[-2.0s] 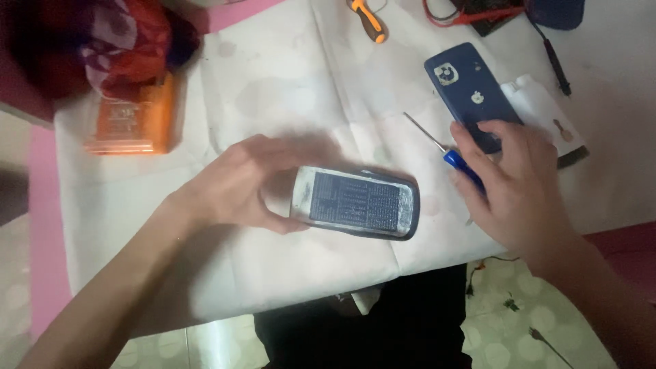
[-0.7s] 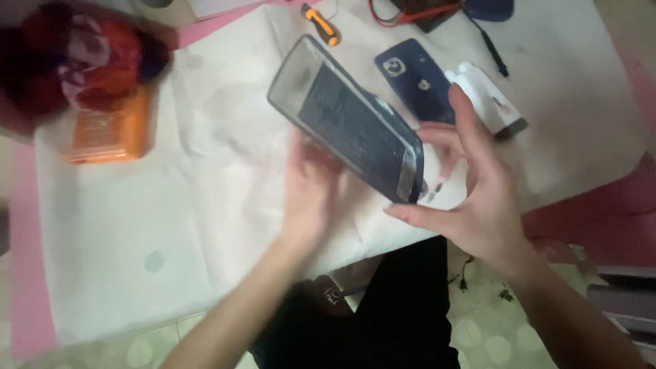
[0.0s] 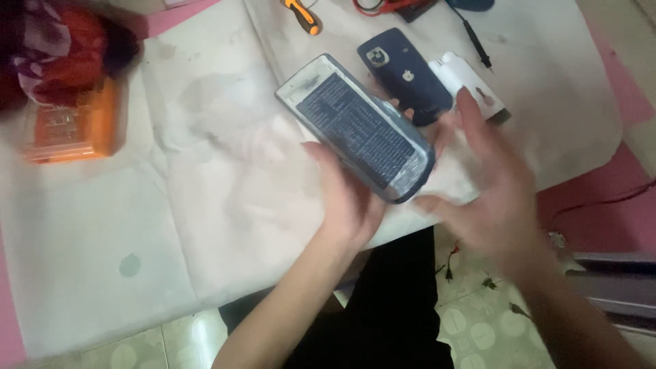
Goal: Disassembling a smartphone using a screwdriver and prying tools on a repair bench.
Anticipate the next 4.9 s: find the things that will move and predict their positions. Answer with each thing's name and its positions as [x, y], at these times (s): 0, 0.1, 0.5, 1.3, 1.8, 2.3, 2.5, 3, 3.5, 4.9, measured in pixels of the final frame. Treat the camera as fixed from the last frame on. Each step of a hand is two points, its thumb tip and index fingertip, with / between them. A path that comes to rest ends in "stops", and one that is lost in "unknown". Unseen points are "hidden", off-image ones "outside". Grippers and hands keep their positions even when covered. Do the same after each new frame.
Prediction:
opened smartphone body: [356, 129] [349, 130] [372, 141] [317, 153] [279, 175] [185, 190] [162, 186] [181, 143] [184, 135] [192, 102]
white cleaning brush: [475, 88] [475, 88] [466, 92] [498, 35] [367, 56] [374, 75] [350, 81] [260, 49] [262, 78] [249, 15]
left hand: [306, 152]/[392, 109] [299, 148]/[389, 114] [319, 149]/[415, 130] [256, 141]/[349, 144] [243, 165]/[294, 155] [169, 220]/[100, 182] [188, 226]/[47, 176] [192, 169]/[123, 96] [188, 166]/[127, 88] [217, 136]/[138, 38]
right hand: [413, 197]/[468, 97] [457, 110]/[483, 57] [451, 98]/[470, 65] [481, 24]/[506, 6] [344, 56]/[352, 33] [353, 71]/[361, 30] [334, 71]/[345, 50] [251, 25]/[260, 10] [248, 61]/[268, 45] outside

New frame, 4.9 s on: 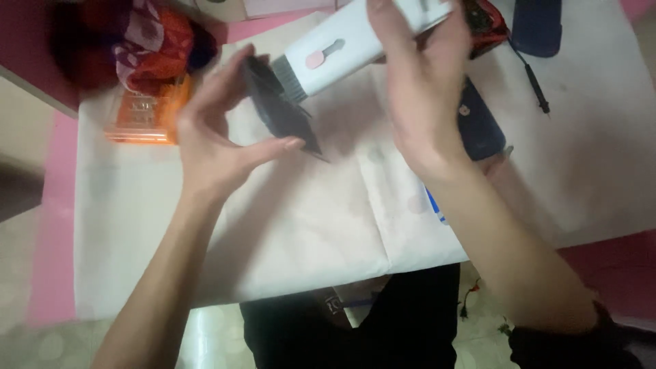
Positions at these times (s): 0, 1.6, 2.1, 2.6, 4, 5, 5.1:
opened smartphone body: [281, 111] [238, 106] [244, 116] [232, 116] [246, 115] [207, 108] [224, 116]
white cleaning brush: [354, 43] [369, 70] hidden hidden [342, 75] [359, 74] [337, 73]
left hand: [297, 145]/[246, 49] [260, 124]/[195, 53] [261, 129]/[201, 62] [239, 126]/[192, 69] [256, 133]/[201, 51] [203, 123]/[143, 57] [214, 132]/[161, 66]
right hand: [381, 4]/outside [352, 66]/[373, 51] unknown

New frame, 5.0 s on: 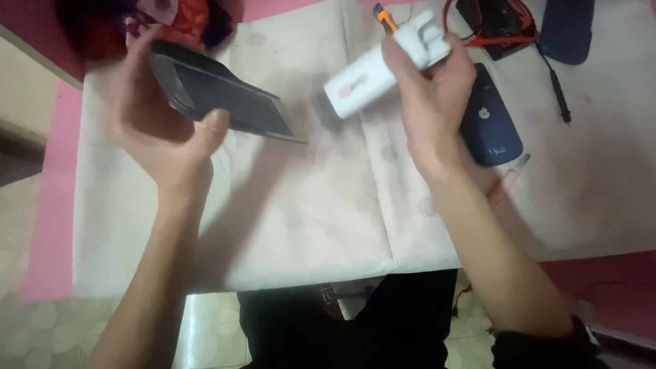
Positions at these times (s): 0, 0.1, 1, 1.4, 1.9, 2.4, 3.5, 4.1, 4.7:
opened smartphone body: [222, 95] [240, 105] [285, 138] [294, 144] [289, 141] [285, 117] [268, 99] [247, 74] [216, 67]
white cleaning brush: [382, 70] [360, 67] [331, 35] [336, 64] [337, 41] [367, 55] [387, 76] [381, 87] [352, 77]
left hand: [219, 112]/[158, 34] [229, 122]/[176, 46] [252, 148]/[237, 44] [247, 146]/[237, 47] [271, 157]/[243, 56] [298, 153]/[252, 52] [287, 136]/[230, 42] [267, 99]/[200, 7] [240, 85]/outside
right hand: [383, 47]/[405, 37] [364, 41]/[391, 33] [320, 24]/outside [346, 41]/[384, 25] [356, 16]/[382, 22] [366, 33]/[390, 41] [374, 59]/[399, 50] [381, 64]/[394, 60] [340, 52]/[363, 51]

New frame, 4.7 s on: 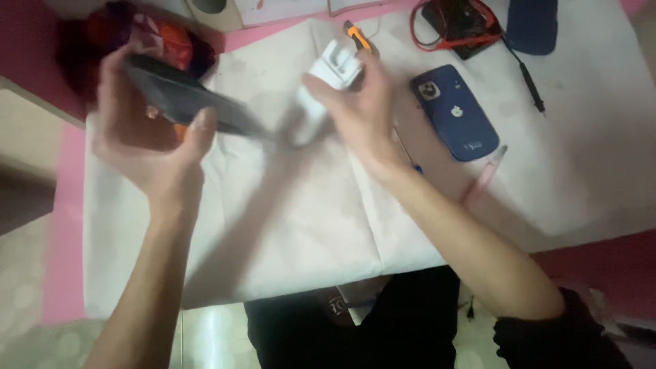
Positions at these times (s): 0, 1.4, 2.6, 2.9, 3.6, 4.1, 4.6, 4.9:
opened smartphone body: [193, 99] [186, 160] [174, 114] [177, 120] [177, 121] [200, 134] [235, 156] [246, 164]
white cleaning brush: [324, 94] [329, 119] [364, 86] [323, 103] [331, 78] [340, 99] [281, 71] [255, 66]
left hand: [213, 113]/[136, 46] [210, 196]/[171, 112] [199, 119]/[148, 67] [212, 141]/[149, 70] [213, 165]/[152, 94] [197, 134]/[165, 75] [193, 148]/[209, 88] [197, 145]/[213, 83]
right hand: [310, 74]/[332, 70] [324, 136]/[328, 108] [349, 103]/[367, 66] [313, 123]/[322, 88] [328, 100]/[351, 81] [329, 104]/[355, 80] [269, 63]/[299, 55] [238, 75]/[276, 54]

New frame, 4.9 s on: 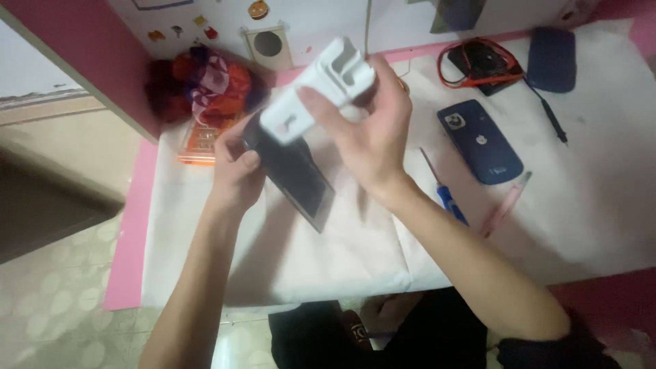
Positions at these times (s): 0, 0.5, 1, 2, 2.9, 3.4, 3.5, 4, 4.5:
opened smartphone body: [292, 174] [254, 153] [238, 131] [258, 136] [263, 128] [300, 148] [292, 142] [269, 146] [292, 137]
white cleaning brush: [316, 92] [358, 134] [345, 156] [362, 162] [406, 127] [362, 125] [373, 146] [381, 126] [398, 133]
left hand: [258, 155]/[270, 109] [228, 145]/[225, 107] [219, 121]/[192, 87] [269, 142]/[227, 84] [256, 131]/[229, 78] [304, 150]/[270, 100] [293, 147]/[260, 94] [265, 139]/[235, 100] [290, 132]/[260, 86]
right hand: [303, 98]/[332, 84] [344, 129]/[370, 118] [335, 159]/[356, 129] [362, 146]/[371, 139] [409, 123]/[418, 112] [383, 104]/[388, 103] [374, 125]/[376, 126] [372, 116]/[385, 111] [379, 141]/[407, 122]

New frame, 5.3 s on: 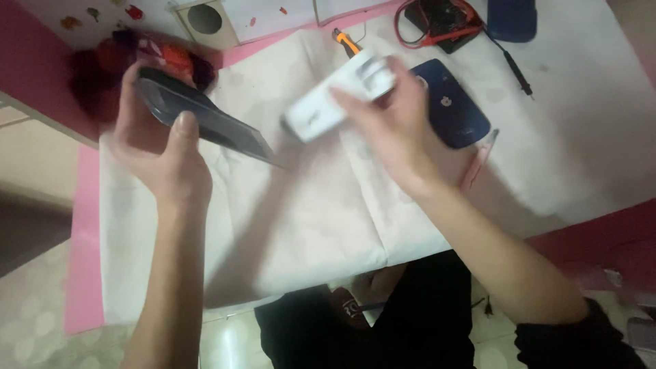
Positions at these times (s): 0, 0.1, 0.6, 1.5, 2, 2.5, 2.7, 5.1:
opened smartphone body: [203, 116] [205, 114] [168, 146] [276, 133] [277, 137] [321, 123] stops
white cleaning brush: [336, 98] [335, 91] [474, 71] [508, 108] stops
red and purple patterned cloth: [141, 64] [141, 64] [141, 64] [141, 64] [141, 64] [136, 74] [141, 75] [476, 5]
left hand: [189, 111]/[154, 64] [183, 108]/[146, 66] [124, 140]/[116, 113] [261, 112]/[244, 80] [245, 115]/[164, 77] [158, 87]/[154, 35] [171, 90]/[171, 50] [377, 83]/outside
right hand: [334, 95]/[355, 76] [334, 92]/[355, 69] [504, 76]/[503, 62] [414, 151]/[424, 88] [320, 185]/[317, 115] [345, 147]/[372, 51] [365, 137]/[391, 48] outside

